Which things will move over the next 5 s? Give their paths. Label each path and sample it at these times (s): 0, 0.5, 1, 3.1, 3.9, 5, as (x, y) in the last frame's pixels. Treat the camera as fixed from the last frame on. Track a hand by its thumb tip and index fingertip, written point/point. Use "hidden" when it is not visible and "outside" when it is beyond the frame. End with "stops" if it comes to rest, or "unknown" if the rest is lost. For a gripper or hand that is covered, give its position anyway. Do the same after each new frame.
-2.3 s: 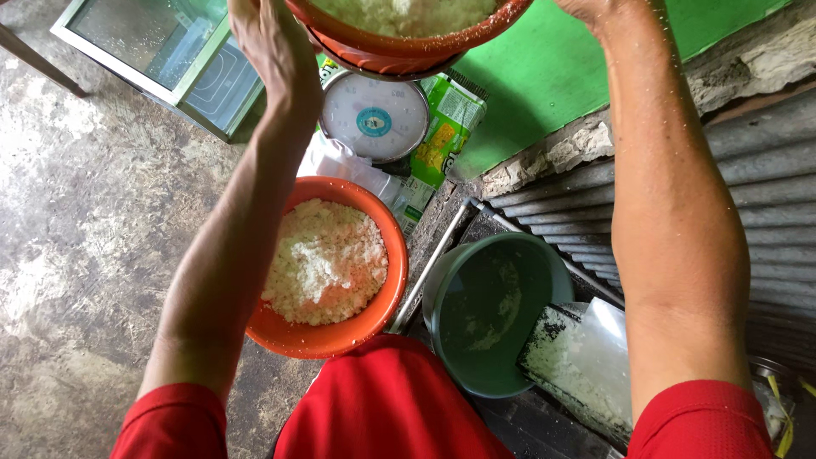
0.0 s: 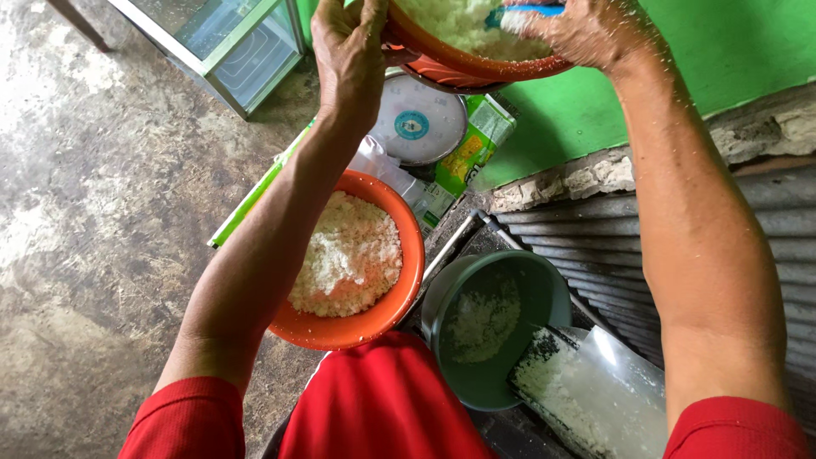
orange bowl of grated coconut: (469, 28) (479, 34) (479, 53) stops
blue plastic spoon: (523, 14) hidden hidden hidden (619, 276) (683, 142)
left hand: outside outside (386, 130)/(353, 98) (386, 14)/outside (308, 3)/outside unknown

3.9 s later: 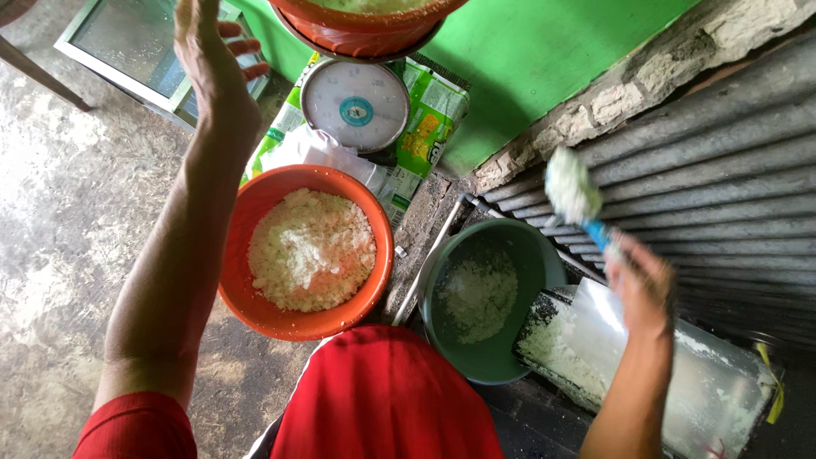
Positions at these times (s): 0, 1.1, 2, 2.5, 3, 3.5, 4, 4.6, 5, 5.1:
orange bowl of grated coconut: (367, 15) (367, 15) (513, 71) outside outside outside outside outside stops
blue plastic spoon: (585, 214) (597, 57) (742, 137) outside outside outside outside outside outside outside
right hand: (614, 251)/(610, 237) (602, 112)/(595, 148) (695, 137)/(700, 128) outside outside outside outside outside outside outside

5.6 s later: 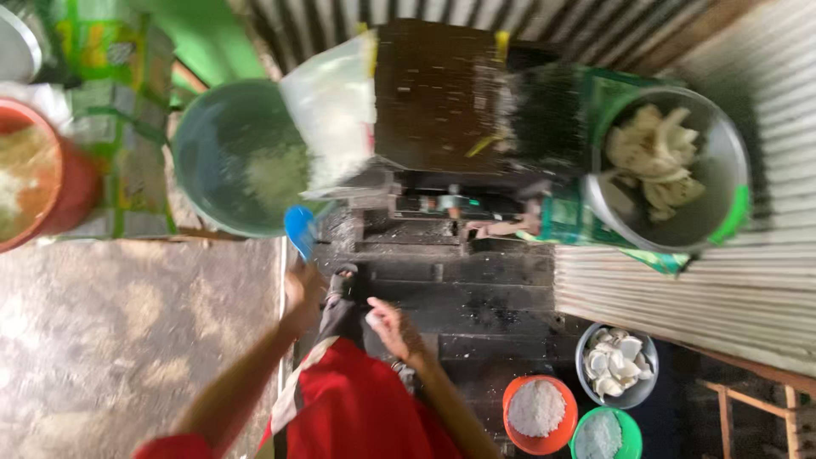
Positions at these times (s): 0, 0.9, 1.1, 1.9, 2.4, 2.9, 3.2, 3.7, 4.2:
blue plastic spoon: (301, 235) (238, 219) (271, 179) stops
white coconut piece: (618, 198) (618, 198) (618, 198) (618, 198) (621, 183) (580, 103) (528, 109) (503, 111) (501, 111)
left hand: (315, 253)/(320, 263) (253, 161)/(209, 143) (308, 82)/(282, 50) (372, 53)/(353, 44) (376, 113)/(337, 81) (382, 82)/(340, 53) (398, 57)/(357, 21) (392, 56)/(347, 31) (388, 65)/(343, 39)
right hand: (366, 314)/(367, 293) (467, 329)/(465, 330) (517, 306)/(511, 316) (604, 209)/(604, 199) (608, 214)/(608, 202) (586, 136)/(575, 114) (525, 124)/(516, 104) (505, 126)/(497, 107) (501, 128)/(488, 114)

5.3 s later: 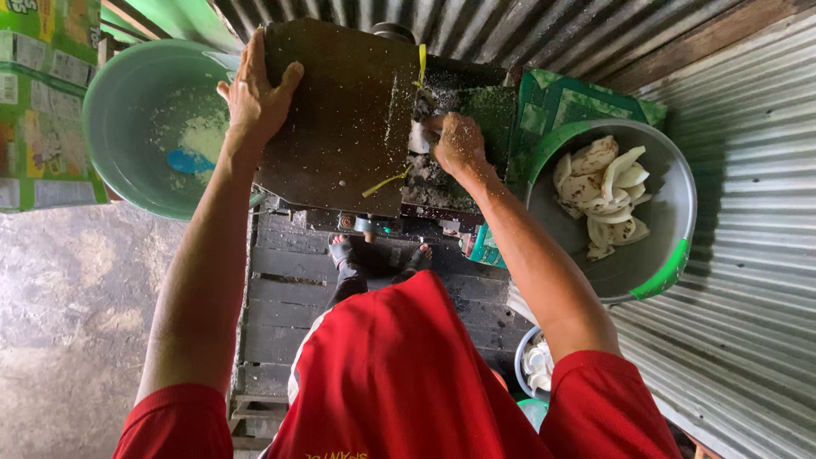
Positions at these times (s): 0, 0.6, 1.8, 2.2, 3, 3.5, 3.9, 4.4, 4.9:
brown-speckled coconut piece: (594, 156) (594, 156) (594, 156) (594, 156) (594, 156) (594, 156) (594, 156) (594, 156) (545, 155)
left hand: (306, 60)/(255, 15) (291, 99)/(220, 63) (315, 133)/(239, 109) (314, 132)/(237, 108) (310, 128)/(230, 107) (293, 134)/(220, 103) (282, 145)/(213, 110) (283, 140)/(231, 112) (299, 127)/(243, 108)
right hand: (425, 129)/(422, 124) (437, 135)/(439, 123) (428, 135)/(432, 130) (430, 135)/(427, 130) (427, 132)/(419, 128) (423, 130)/(421, 129) (572, 194)/(584, 182) (583, 180)/(609, 162) (583, 162)/(581, 139)

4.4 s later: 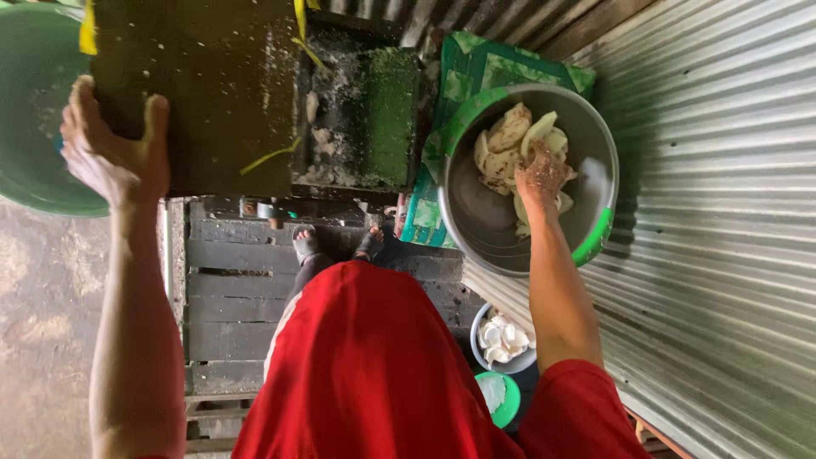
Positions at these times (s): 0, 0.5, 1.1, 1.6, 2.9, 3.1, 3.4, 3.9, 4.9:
brown-speckled coconut piece: (509, 129) (461, 122) (355, 104) (351, 103) (350, 105) (348, 107) (346, 103) (354, 107) (347, 108)
left hand: (160, 111)/(90, 79) (178, 96)/(102, 73) (185, 95)/(103, 75) (189, 100)/(112, 82) (183, 14)/outside (181, 17)/outside (180, 17)/outside (174, 23)/outside (179, 99)/(114, 91)
right hand: (514, 151)/(538, 131) (495, 128)/(493, 103) (379, 109)/(369, 92) (376, 107)/(360, 91) (362, 103)/(351, 93) (355, 103)/(347, 91) (343, 103)/(341, 91) (381, 114)/(376, 101) (354, 109)/(357, 100)

